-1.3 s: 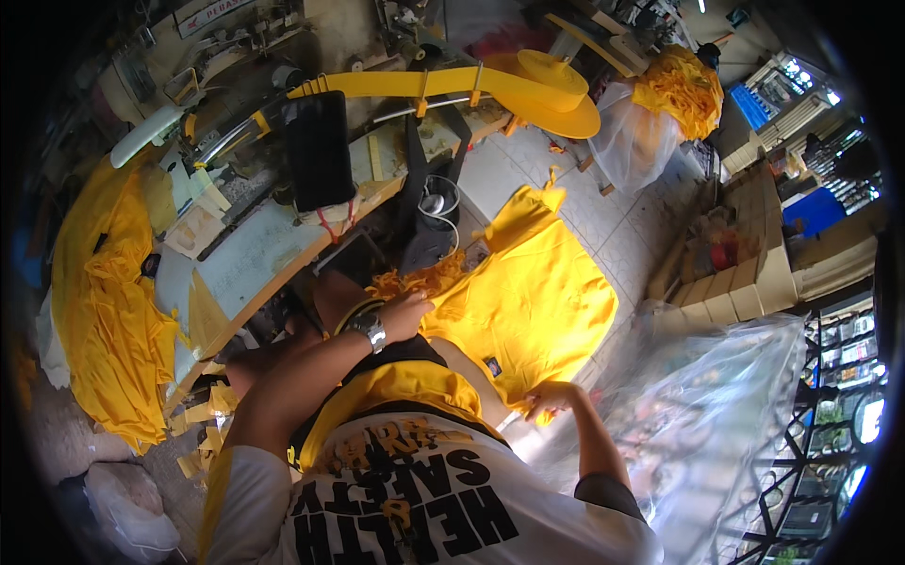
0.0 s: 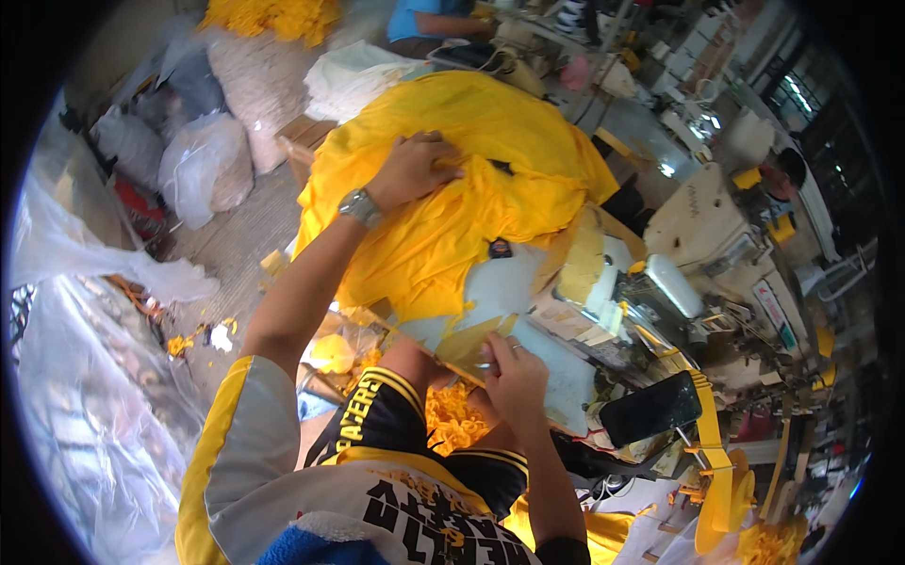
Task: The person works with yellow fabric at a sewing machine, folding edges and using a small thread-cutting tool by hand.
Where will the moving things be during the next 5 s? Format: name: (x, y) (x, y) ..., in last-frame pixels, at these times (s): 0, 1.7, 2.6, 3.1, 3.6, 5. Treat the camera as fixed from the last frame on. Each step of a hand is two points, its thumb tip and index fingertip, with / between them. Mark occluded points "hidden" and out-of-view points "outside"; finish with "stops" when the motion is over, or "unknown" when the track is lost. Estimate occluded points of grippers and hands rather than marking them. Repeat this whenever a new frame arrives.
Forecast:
yellow shirt: (445, 191) (438, 193) (431, 213) (433, 227) (454, 233) (442, 241)
small dark thread snips: (486, 366) hidden hidden (477, 447) (539, 370) (546, 375)
left hand: (456, 174)/(451, 164) (440, 336)/(449, 323) (245, 258)/(253, 266) (506, 346)/(515, 336) (539, 342)/(540, 339) (500, 352)/(513, 348)
right hand: (491, 357)/(491, 340) (450, 336)/(452, 328) (504, 265)/(508, 265) (449, 458)/(459, 428) (520, 362)/(522, 357) (536, 367)/(544, 361)

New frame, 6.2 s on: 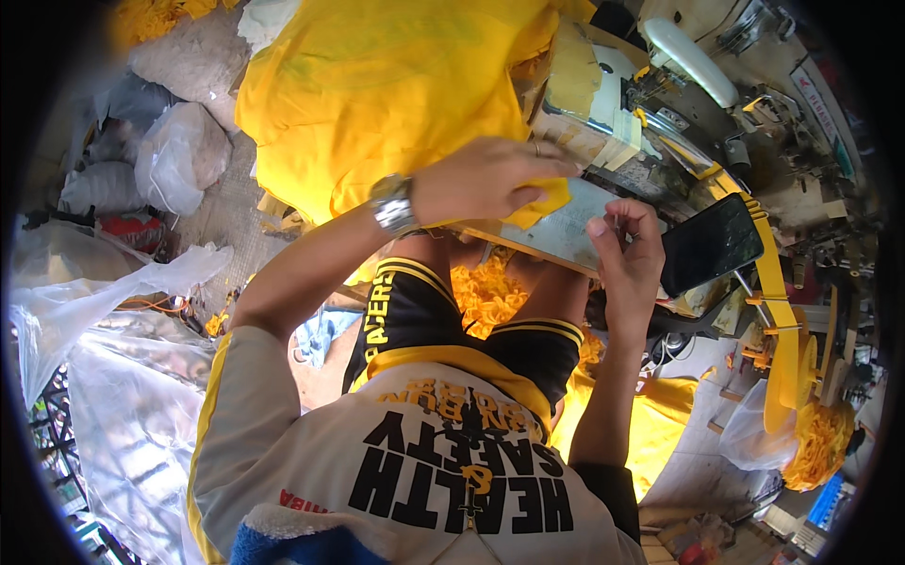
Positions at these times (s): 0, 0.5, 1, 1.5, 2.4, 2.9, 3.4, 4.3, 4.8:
yellow shirt: (396, 106) (438, 54) (480, 166) (462, 125) (454, 131) (447, 144) (422, 126) (445, 126) (498, 132)
small dark thread snips: (621, 233) (407, 167) (604, 285) (644, 207) (582, 264) (582, 227) hidden hidden hidden
left hand: (544, 205)/(559, 194) outside (608, 114)/(587, 101) (584, 133)/(570, 116) (586, 133)/(579, 133) (537, 39)/(543, 35) (591, 6)/(592, 5) (572, 144)/(598, 119) (617, 148)/(635, 126)
right hand: (593, 221)/(606, 216) (361, 168)/(377, 139) (602, 302)/(617, 254) (601, 183)/(608, 172) (584, 223)/(598, 217) (548, 214)/(546, 210) (584, 232)/(596, 238) (553, 282)/(547, 279) (600, 285)/(591, 287)

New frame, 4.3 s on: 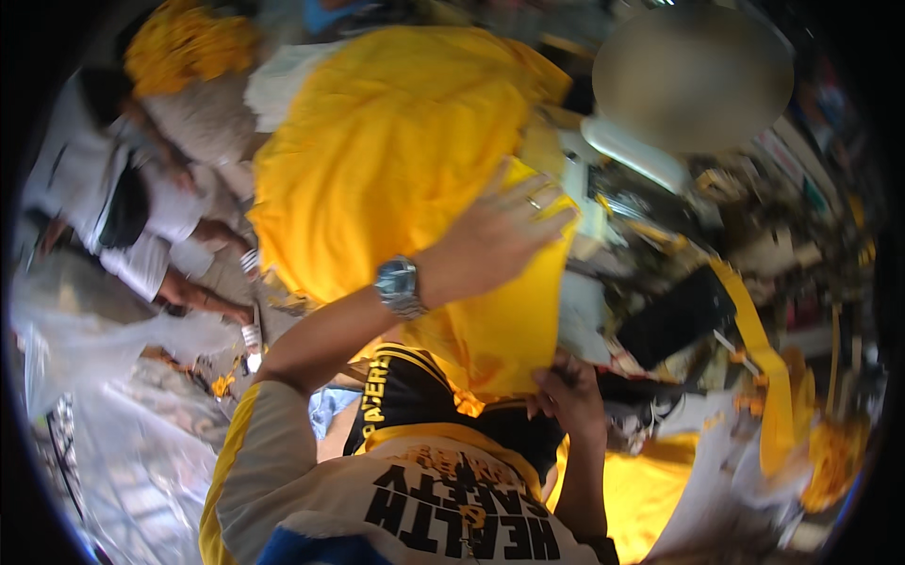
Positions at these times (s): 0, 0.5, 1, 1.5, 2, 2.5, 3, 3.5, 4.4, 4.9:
yellow shirt: (438, 226) (485, 233) (443, 213) (441, 207) stops
left hand: (554, 241)/(577, 214) (596, 241)/(614, 216) (612, 245)/(615, 224) (613, 239)/(616, 216) stops
right hand: (538, 368)/(532, 366) (581, 371)/(573, 373) (586, 333)/(583, 339) (590, 329)/(589, 333) (587, 328)/(585, 332) (586, 325)/(580, 332) (587, 326)/(583, 348) (587, 324)/(581, 339) stops

